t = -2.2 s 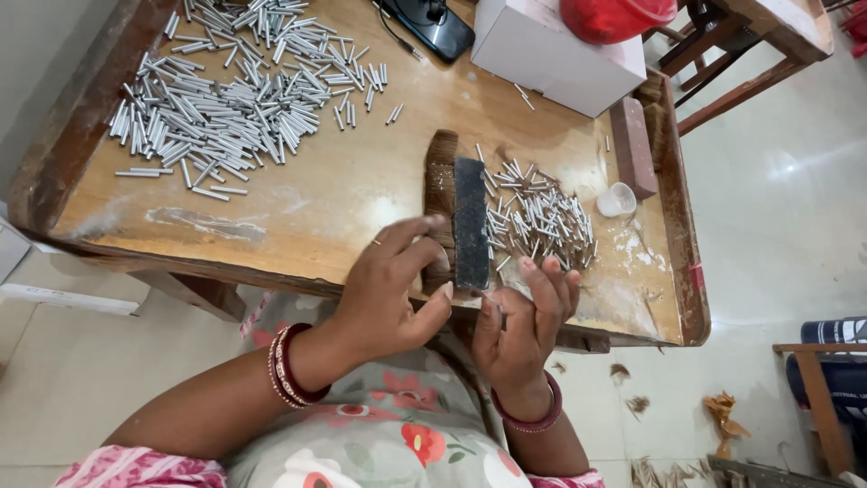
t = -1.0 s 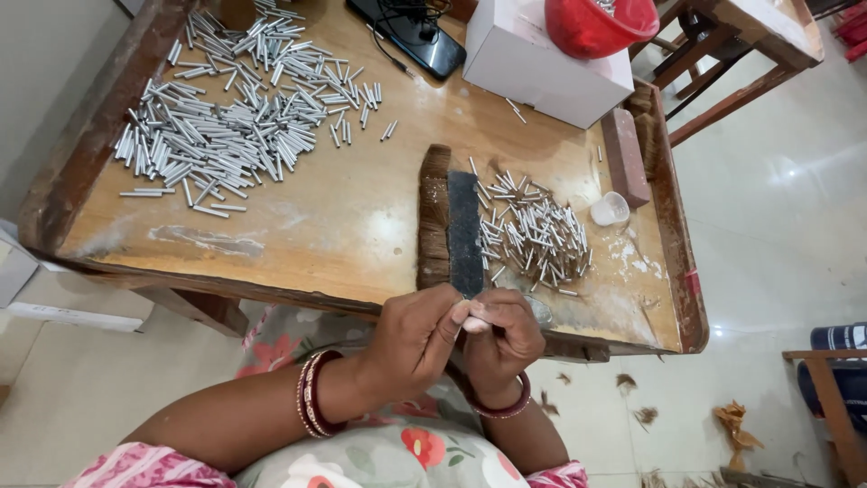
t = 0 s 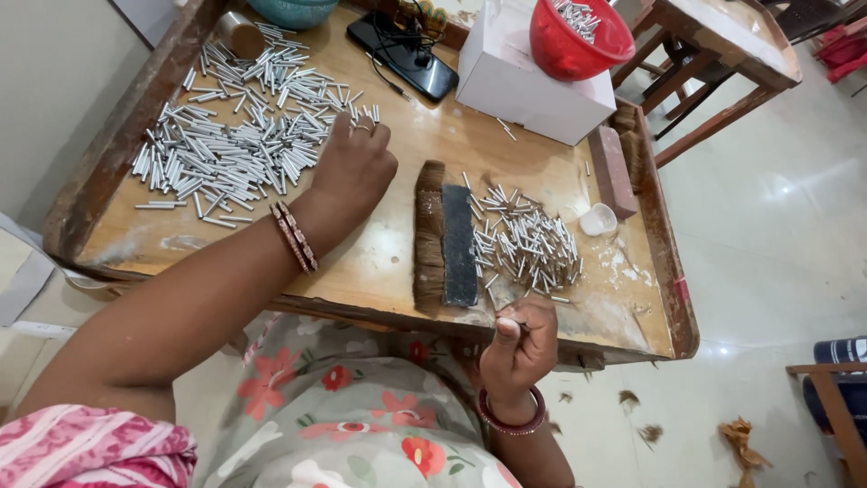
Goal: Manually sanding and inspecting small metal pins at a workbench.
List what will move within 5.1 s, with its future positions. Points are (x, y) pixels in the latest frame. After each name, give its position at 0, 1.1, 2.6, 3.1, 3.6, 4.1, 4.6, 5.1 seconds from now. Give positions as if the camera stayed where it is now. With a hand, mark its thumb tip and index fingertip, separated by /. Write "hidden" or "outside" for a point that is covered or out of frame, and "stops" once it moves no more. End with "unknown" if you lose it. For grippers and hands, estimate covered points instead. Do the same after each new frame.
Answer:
left hand: (373, 167)/(371, 166) (474, 303)/(477, 307) (457, 306)/(462, 293) (439, 303)/(441, 233) (388, 263)/(372, 222) (416, 306)/(408, 294) (458, 318)/(447, 322) (461, 310)/(458, 320)
right hand: (506, 320)/(510, 315) (508, 334)/(512, 324) (503, 306)/(505, 306) (458, 305)/(469, 295) (428, 310)/(430, 308) (428, 297)/(433, 287) (473, 320)/(479, 312) (478, 320)/(482, 317)

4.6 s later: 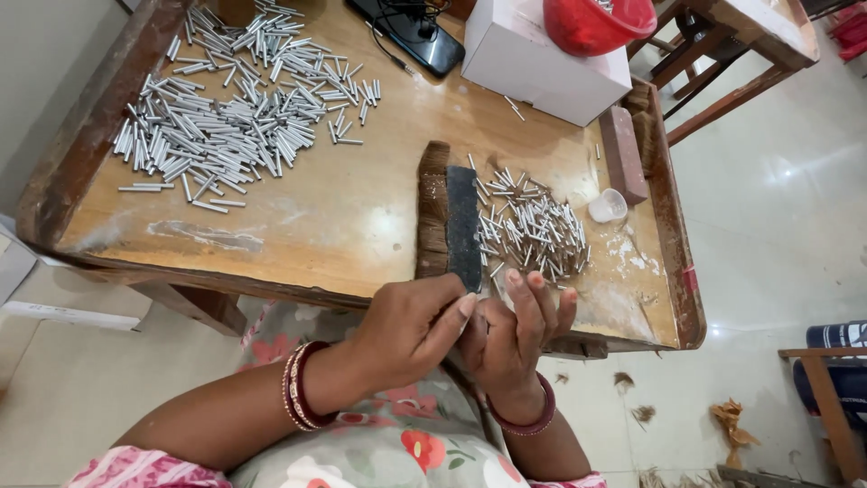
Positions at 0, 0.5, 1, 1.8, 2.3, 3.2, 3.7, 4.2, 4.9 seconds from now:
small silver metal tube: (349, 141) (349, 141) (398, 196) (498, 310) (501, 317) (505, 284) hidden hidden hidden
left hand: (468, 307)/(455, 311) (471, 299)/(467, 309) (358, 151)/(365, 137) (479, 295)/(483, 297) (481, 310)/(483, 310) (468, 290)/(465, 270) (462, 293)/(454, 226) (403, 265)/(391, 219) (426, 293)/(419, 275)
right hand: (482, 309)/(488, 301) (487, 309)/(491, 306) (520, 305)/(521, 299) (510, 317)/(520, 314) (509, 321)/(521, 323) (512, 288)/(519, 285) (471, 291)/(477, 279) (436, 290)/(438, 288) (475, 288)/(480, 284)

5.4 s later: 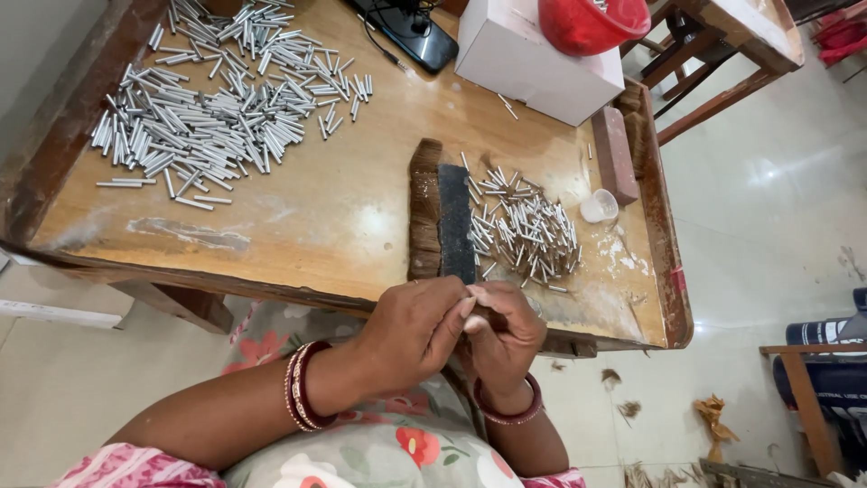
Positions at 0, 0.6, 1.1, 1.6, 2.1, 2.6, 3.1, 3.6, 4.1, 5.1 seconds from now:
small silver metal tube: (322, 127) hidden hidden (489, 300) (491, 308) (500, 317) hidden hidden hidden hidden
left hand: (468, 304)/(459, 307) (352, 131)/(356, 123) (430, 236)/(461, 214) (475, 285)/(478, 289) (476, 302)/(480, 302) (479, 309)/(480, 312) (439, 281)/(438, 214) (454, 269)/(452, 223) (411, 276)/(410, 236) (467, 296)/(455, 301)
right hand: (470, 320)/(476, 298) (507, 302)/(510, 296) (507, 307)/(509, 301) (508, 315)/(510, 306) (474, 327)/(511, 306) (507, 316)/(513, 314) (497, 270)/(514, 247) (467, 283)/(473, 275) (431, 276)/(435, 270) (476, 304)/(483, 292)

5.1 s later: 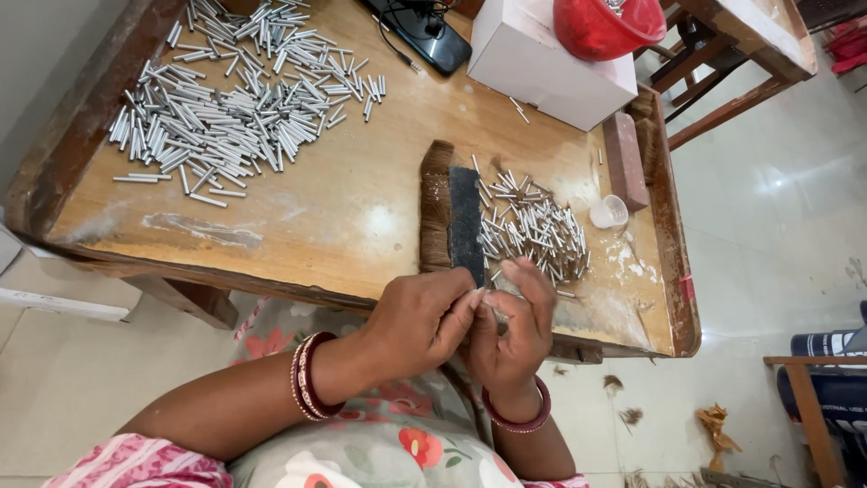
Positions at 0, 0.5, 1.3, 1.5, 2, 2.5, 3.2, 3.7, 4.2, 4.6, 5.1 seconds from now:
small silver metal tube: (335, 122) (335, 122) (418, 206) (442, 230) (508, 297) (505, 301) (508, 313) hidden hidden hidden hidden
left hand: (476, 297)/(464, 302) (485, 306)/(469, 312) (333, 112)/(334, 99) (430, 193)/(441, 182) (488, 283)/(490, 286) (488, 299)/(490, 297) (491, 307)/(491, 310) (465, 277)/(457, 215) (446, 273)/(424, 206) (422, 285)/(421, 248) (432, 292)/(426, 272)
right hand: (484, 305)/(491, 294) (494, 310)/(497, 305) (520, 299)/(522, 293) (518, 301)/(515, 296) (528, 314)/(525, 306) (494, 320)/(522, 305) (501, 318)/(514, 313) (535, 253)/(544, 246) (465, 289)/(478, 275) (439, 280)/(445, 284) (481, 279)/(485, 275)

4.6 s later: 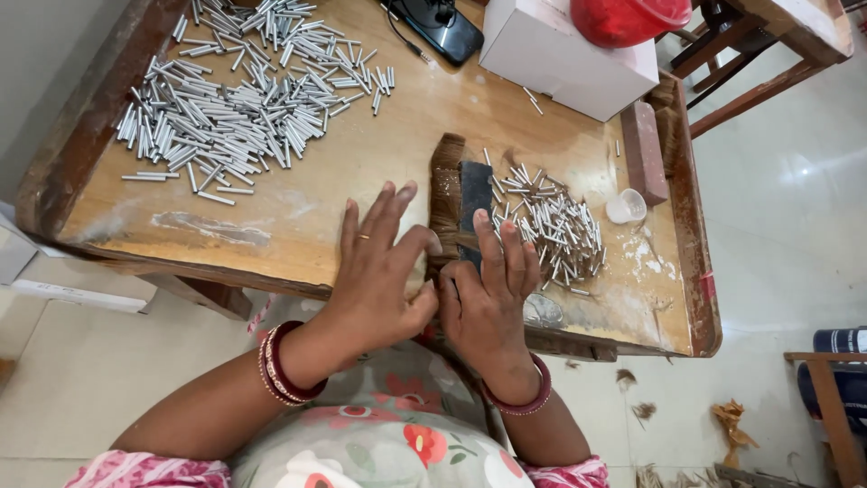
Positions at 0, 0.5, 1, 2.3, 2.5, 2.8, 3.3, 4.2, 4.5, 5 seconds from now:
small silver metal tube: hidden hidden hidden hidden hidden (509, 282) (511, 304) (512, 321) (501, 309) hidden
left hand: (427, 279)/(427, 241) (438, 286)/(431, 266) (476, 298)/(465, 299) (340, 102)/(341, 87) (360, 100)/(367, 88) (506, 280)/(507, 280) (495, 288)/(496, 292) (492, 310)/(494, 313) (488, 302)/(493, 300) (399, 250)/(401, 187)
right hand: (445, 274)/(452, 278) (488, 275)/(492, 270) (485, 300)/(484, 293) (527, 305)/(530, 298) (530, 309)/(534, 301) (536, 313)/(532, 306) (527, 319)/(532, 310) (522, 318)/(530, 317) (509, 305)/(515, 308) (461, 298)/(470, 288)

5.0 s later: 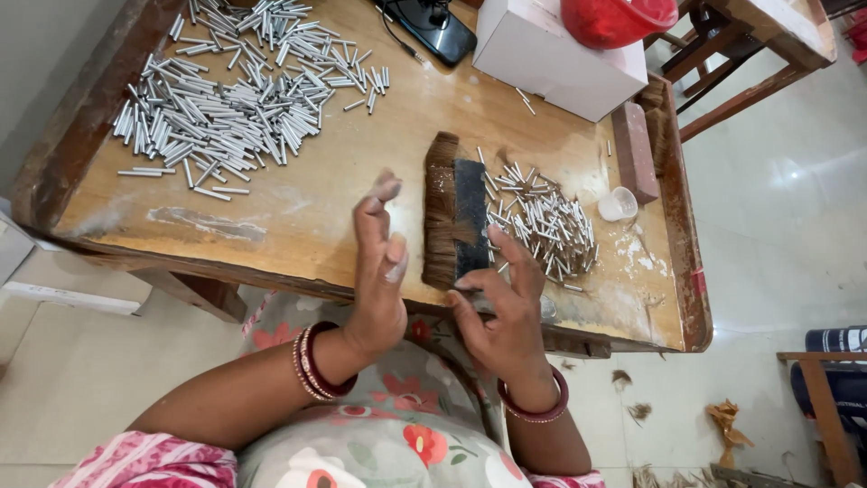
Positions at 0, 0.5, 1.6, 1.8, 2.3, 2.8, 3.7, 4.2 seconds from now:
small silver metal tube: (354, 104) (354, 104) (354, 104) (354, 104) (354, 104) (397, 160) (520, 319) (525, 323)
left hand: (390, 247)/(392, 184) (427, 291)/(422, 267) (432, 261)/(426, 274) (473, 303)/(459, 311) (445, 226)/(440, 222) (399, 148)/(411, 135) (486, 296)/(491, 297) (488, 312)/(492, 312)
right hand: (454, 295)/(463, 285) (441, 279)/(446, 271) (514, 304)/(511, 297) (476, 326)/(484, 290) (516, 316)/(516, 306) (527, 315)/(530, 305) (520, 326)/(535, 323) (512, 322)/(530, 322)

